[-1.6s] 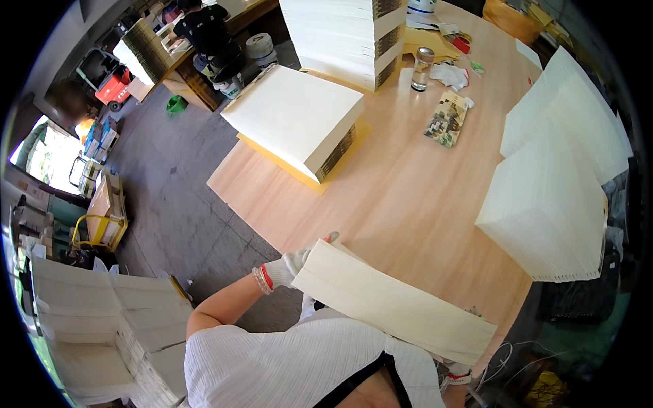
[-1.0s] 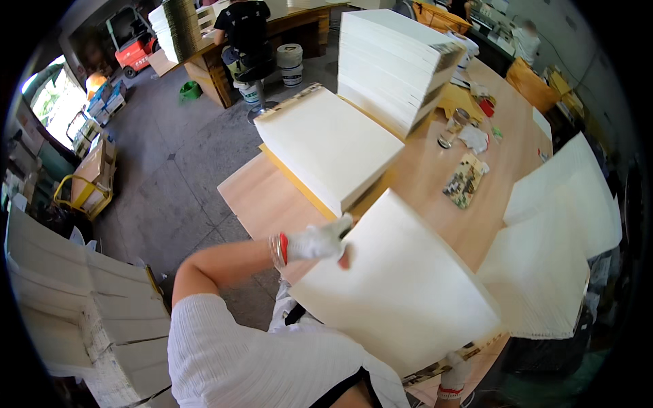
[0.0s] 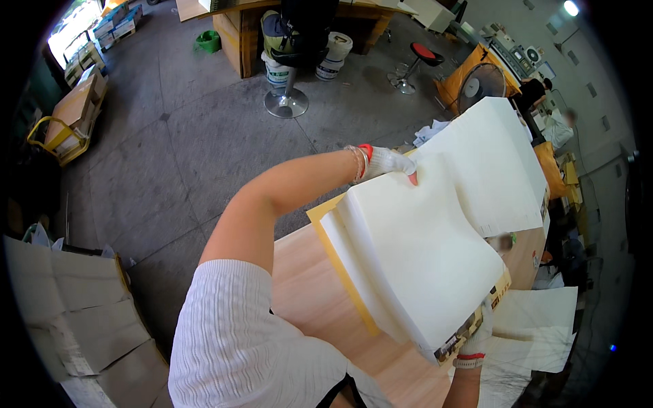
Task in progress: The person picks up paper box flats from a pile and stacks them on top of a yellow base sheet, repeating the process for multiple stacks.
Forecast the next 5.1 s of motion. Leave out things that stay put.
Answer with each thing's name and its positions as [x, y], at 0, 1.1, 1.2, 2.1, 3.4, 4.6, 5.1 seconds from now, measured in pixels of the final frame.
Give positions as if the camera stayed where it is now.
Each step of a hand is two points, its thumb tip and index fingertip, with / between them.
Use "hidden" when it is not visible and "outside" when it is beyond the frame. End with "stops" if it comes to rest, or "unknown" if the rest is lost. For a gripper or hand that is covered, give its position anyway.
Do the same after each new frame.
left hand: [415, 178]/[417, 184] [339, 172]/[347, 176] [335, 169]/[344, 172] [323, 152]/[337, 160] [313, 176]/[323, 178] [310, 190]/[307, 176] [401, 340]/[396, 339]
right hand: [489, 300]/[479, 292] [463, 294]/[456, 284] [463, 295]/[454, 285] [441, 312]/[436, 296] [412, 309]/[408, 297] [397, 334]/[398, 327] outside

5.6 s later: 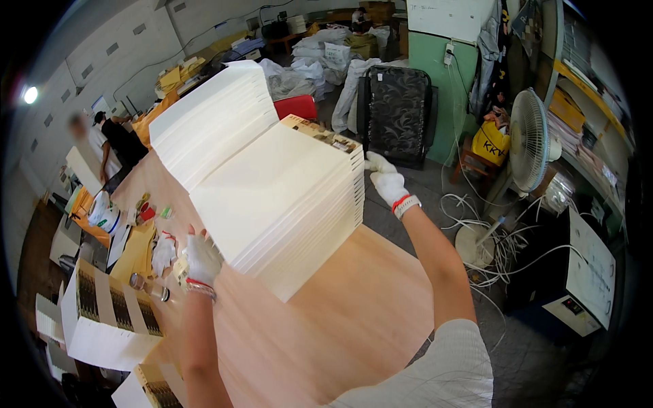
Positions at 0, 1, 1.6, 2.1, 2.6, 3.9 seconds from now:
bundle of white paper box flats: [273, 184] [280, 293] [318, 380] [301, 384] [302, 385] [356, 344]
left hand: [193, 227]/[208, 228] [241, 354]/[208, 331] [267, 396]/[268, 385] [252, 389]/[235, 366] outside [316, 389]/[315, 381]
right hand: [374, 177]/[368, 155] [371, 268]/[364, 250] [380, 360]/[373, 349] [361, 403]/[350, 398] [325, 365]/[315, 361] [399, 297]/[414, 294]

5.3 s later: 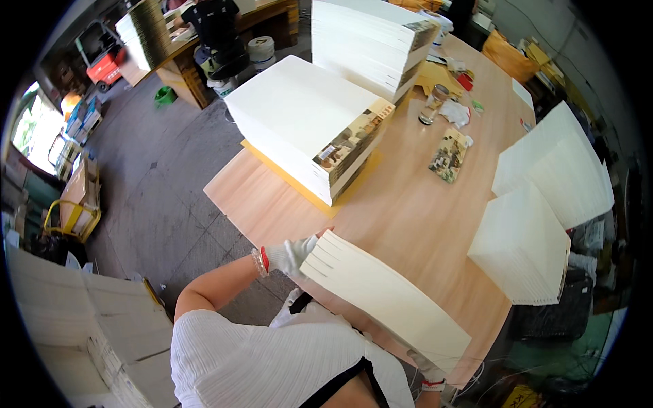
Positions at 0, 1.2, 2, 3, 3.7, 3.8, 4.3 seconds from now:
bundle of white paper box flats: [386, 298] [353, 115] [351, 112] [319, 105] [318, 105] [323, 110] [317, 86]
left hand: [319, 255]/[332, 241] [278, 43]/[288, 52] [284, 52]/[293, 58] [217, 78]/[244, 82] [215, 77]/[239, 79] [214, 80]/[238, 81] [240, 138]/[231, 121]
right hand: [423, 348]/[435, 328] [432, 128]/[416, 123] [415, 106]/[408, 112] [382, 107]/[378, 112] [404, 121]/[403, 122] [416, 148]/[419, 142] [398, 160]/[408, 147]

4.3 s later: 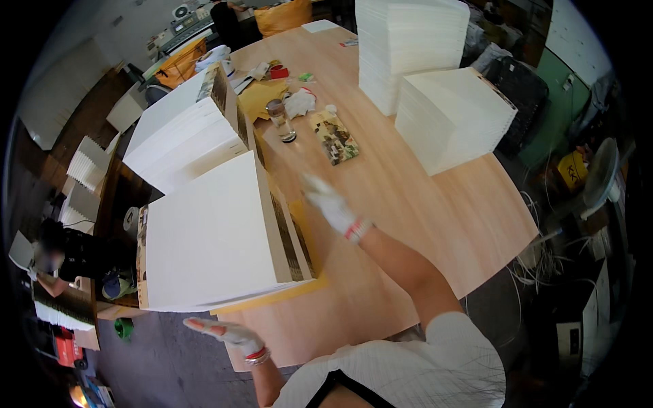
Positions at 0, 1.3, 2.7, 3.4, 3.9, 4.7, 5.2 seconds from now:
bundle of white paper box flats: [459, 105] [459, 105] [434, 196] [430, 260] [430, 270] [428, 245] [283, 204]
left hand: [208, 327]/[188, 320] [395, 117]/[393, 121] [356, 204]/[350, 201] [362, 314]/[358, 302] [350, 313]/[351, 300] [385, 316]/[359, 290] [134, 242]/[152, 221]
right hand: [311, 197]/[305, 179] [502, 135]/[500, 121] [490, 213]/[480, 187] [490, 250]/[483, 225] [495, 254]/[487, 232] [490, 238]/[478, 223] [450, 141]/[419, 141]

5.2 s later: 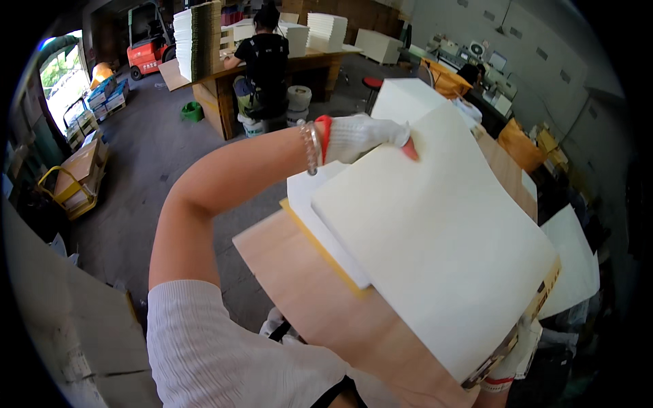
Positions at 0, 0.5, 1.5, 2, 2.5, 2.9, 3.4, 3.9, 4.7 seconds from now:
bundle of white paper box flats: [439, 240] [410, 166] [384, 168] [384, 171] [378, 173] [396, 128] stops
left hand: [409, 140]/[412, 147] [359, 95]/[369, 100] [289, 104]/[314, 122] [282, 103]/[305, 117] [281, 99]/[305, 112] [285, 87]/[312, 99] [284, 100]/[300, 106] [288, 123]/[298, 114] [295, 180]/[310, 183]
right hand: [527, 317]/[514, 303] [494, 186]/[480, 185] [458, 198]/[447, 198] [452, 206]/[445, 205] [429, 244]/[444, 231] [462, 245]/[477, 232] [425, 232]/[454, 222] [424, 245]/[429, 237] [357, 268]/[381, 262]

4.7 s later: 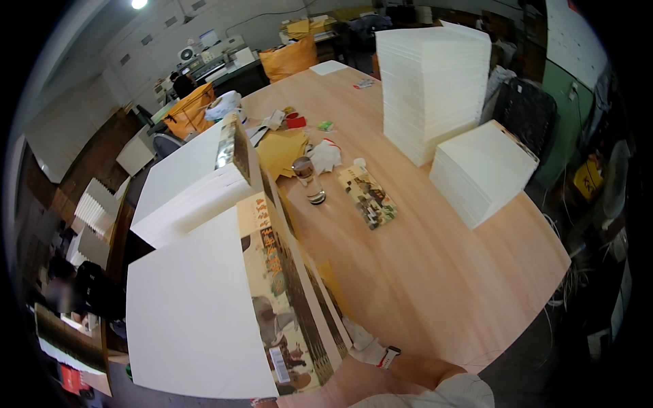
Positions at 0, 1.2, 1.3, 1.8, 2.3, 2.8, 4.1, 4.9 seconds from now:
left hand: [223, 365]/[230, 345] outside outside outside [208, 386]/[208, 383] [171, 271]/[175, 270] [200, 179]/[203, 180] [264, 172]/[267, 172]
right hand: [341, 345]/[344, 317] [345, 308]/[349, 287] [360, 302]/[368, 284] [327, 362]/[333, 351] [282, 360]/[290, 350] [315, 393]/[320, 387] [234, 401]/outside [219, 350]/[222, 352]

